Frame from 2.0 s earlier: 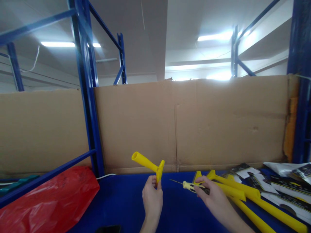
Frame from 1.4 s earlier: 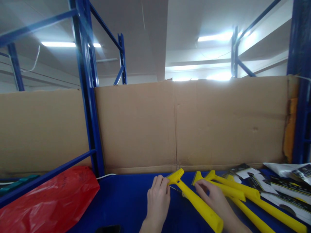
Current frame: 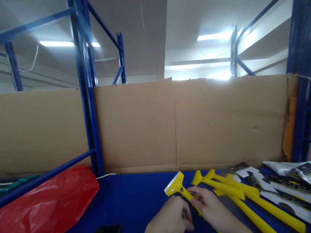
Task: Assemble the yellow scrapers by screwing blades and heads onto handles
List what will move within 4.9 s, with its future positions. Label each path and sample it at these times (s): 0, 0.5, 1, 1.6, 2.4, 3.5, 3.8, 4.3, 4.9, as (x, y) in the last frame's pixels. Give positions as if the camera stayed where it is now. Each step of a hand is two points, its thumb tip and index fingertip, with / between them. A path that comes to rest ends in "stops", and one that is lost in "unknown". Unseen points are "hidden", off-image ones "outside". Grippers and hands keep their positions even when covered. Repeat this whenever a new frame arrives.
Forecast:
yellow scraper: (190, 197) (187, 202) (187, 203) (187, 202) (189, 201) (170, 172) (166, 171) (174, 173) (180, 175)
left hand: (190, 228)/(192, 225) (171, 182)/(175, 185) (168, 182)/(176, 179) (168, 190)/(178, 178) (171, 199)/(182, 181) (173, 189)/(172, 181) (177, 186)/(172, 179) (186, 193)/(181, 182) (192, 198)/(187, 190)
right hand: (192, 197)/(185, 193) (188, 202)/(180, 196) (187, 201)/(182, 194) (189, 201)/(183, 195) (188, 197)/(185, 192) outside outside (189, 196)/(188, 202) (189, 196)/(188, 203)

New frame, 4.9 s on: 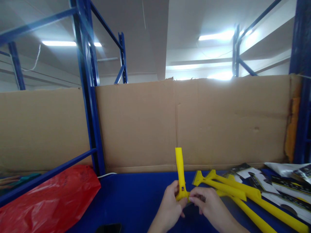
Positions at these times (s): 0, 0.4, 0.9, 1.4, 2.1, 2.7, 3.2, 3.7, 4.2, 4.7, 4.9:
yellow scraper: (181, 175) (181, 174) (183, 174) (176, 176) (163, 172) (164, 170) (164, 171) (163, 173) stops
left hand: (193, 198)/(188, 190) (188, 197)/(187, 188) (187, 199)/(186, 185) (187, 198)/(185, 185) (173, 187)/(170, 178) (175, 186)/(171, 178) (174, 187)/(171, 178) (174, 188)/(171, 180) (172, 187)/(169, 179) (170, 189)/(167, 180) (168, 189)/(165, 179)
right hand: (190, 196)/(188, 204) (190, 194)/(193, 196) (188, 195)/(187, 193) (192, 184)/(190, 188) (198, 185)/(194, 177) (201, 179)/(202, 177) (200, 180)/(202, 178) (201, 180)/(202, 179) (198, 183)/(196, 176) (197, 180)/(196, 180) (198, 183)/(196, 174)

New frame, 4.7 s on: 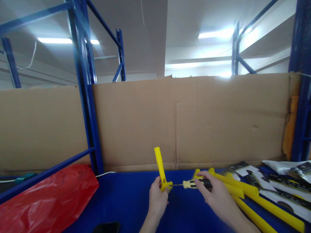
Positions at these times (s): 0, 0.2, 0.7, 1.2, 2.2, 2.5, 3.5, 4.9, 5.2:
right hand: (196, 178)/(195, 179) (197, 181)/(195, 173) (197, 178)/(196, 175) (198, 178)/(196, 173) (198, 180)/(195, 172) (197, 180)/(194, 174) (197, 178)/(194, 176) (197, 175)/(196, 183) (198, 173)/(198, 181)

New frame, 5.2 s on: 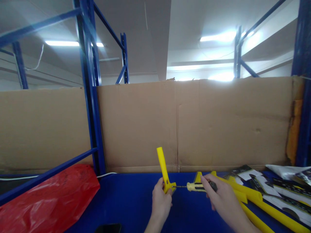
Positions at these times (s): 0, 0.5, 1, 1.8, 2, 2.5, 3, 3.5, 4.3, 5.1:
yellow scraper: (164, 171) (165, 170) (160, 171) (163, 170) (162, 171) (163, 168) (171, 170) (175, 172) (178, 174) (197, 202)
cream and black screwdriver: (198, 187) (199, 186) (199, 186) (199, 185) (197, 187) (198, 187) (203, 191) hidden hidden (213, 225)
small metal screw: hidden hidden hidden hidden hidden hidden hidden hidden (191, 198) (188, 213)
left hand: (171, 189)/(168, 179) (172, 189)/(169, 179) (169, 187)/(166, 179) (170, 189)/(168, 179) (170, 188)/(167, 179) (172, 181)/(167, 174) (178, 184)/(176, 178) (179, 190)/(181, 184) (180, 194)/(184, 187) (169, 189)/(182, 177)

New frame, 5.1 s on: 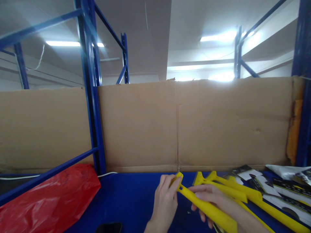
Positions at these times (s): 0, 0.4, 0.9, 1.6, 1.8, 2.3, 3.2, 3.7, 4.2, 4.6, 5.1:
yellow scraper: (197, 201) (193, 205) (190, 206) (190, 206) (190, 207) (190, 207) (190, 209) (199, 203) (201, 200) (181, 172) (168, 167)
left hand: (170, 188)/(182, 176) (173, 198)/(175, 173) (176, 180)/(172, 175) (177, 179)/(174, 177) (177, 180)/(174, 178) (177, 181)/(176, 178) (180, 184)/(174, 185) (176, 195)/(182, 182) (171, 187)/(182, 178) (179, 186)/(181, 185) (183, 183)/(182, 182)
right hand: (194, 189)/(188, 188) (191, 200)/(185, 191) (188, 204)/(181, 192) (187, 205)/(182, 193) (187, 207)/(182, 193) (190, 209)/(179, 195) (192, 211)/(181, 200) (196, 193)/(186, 188) (194, 186)/(189, 184) (200, 207)/(194, 213) (202, 208)/(197, 214)

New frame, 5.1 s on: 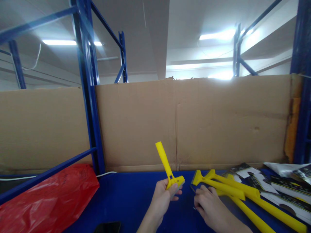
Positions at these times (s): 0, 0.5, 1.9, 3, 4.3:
yellow scraper: (167, 166) (167, 168) (169, 169) (178, 174) (173, 172)
small metal screw: (194, 208) hidden hidden hidden (184, 187)
left hand: (182, 181)/(181, 181) (181, 182)/(180, 183) (183, 185)/(181, 186) (192, 194)/(190, 195) (187, 187)/(185, 187)
right hand: (201, 206)/(196, 212) (192, 208)/(184, 203) (200, 202)/(193, 209) (189, 192)/(187, 198) (193, 186)/(192, 187)

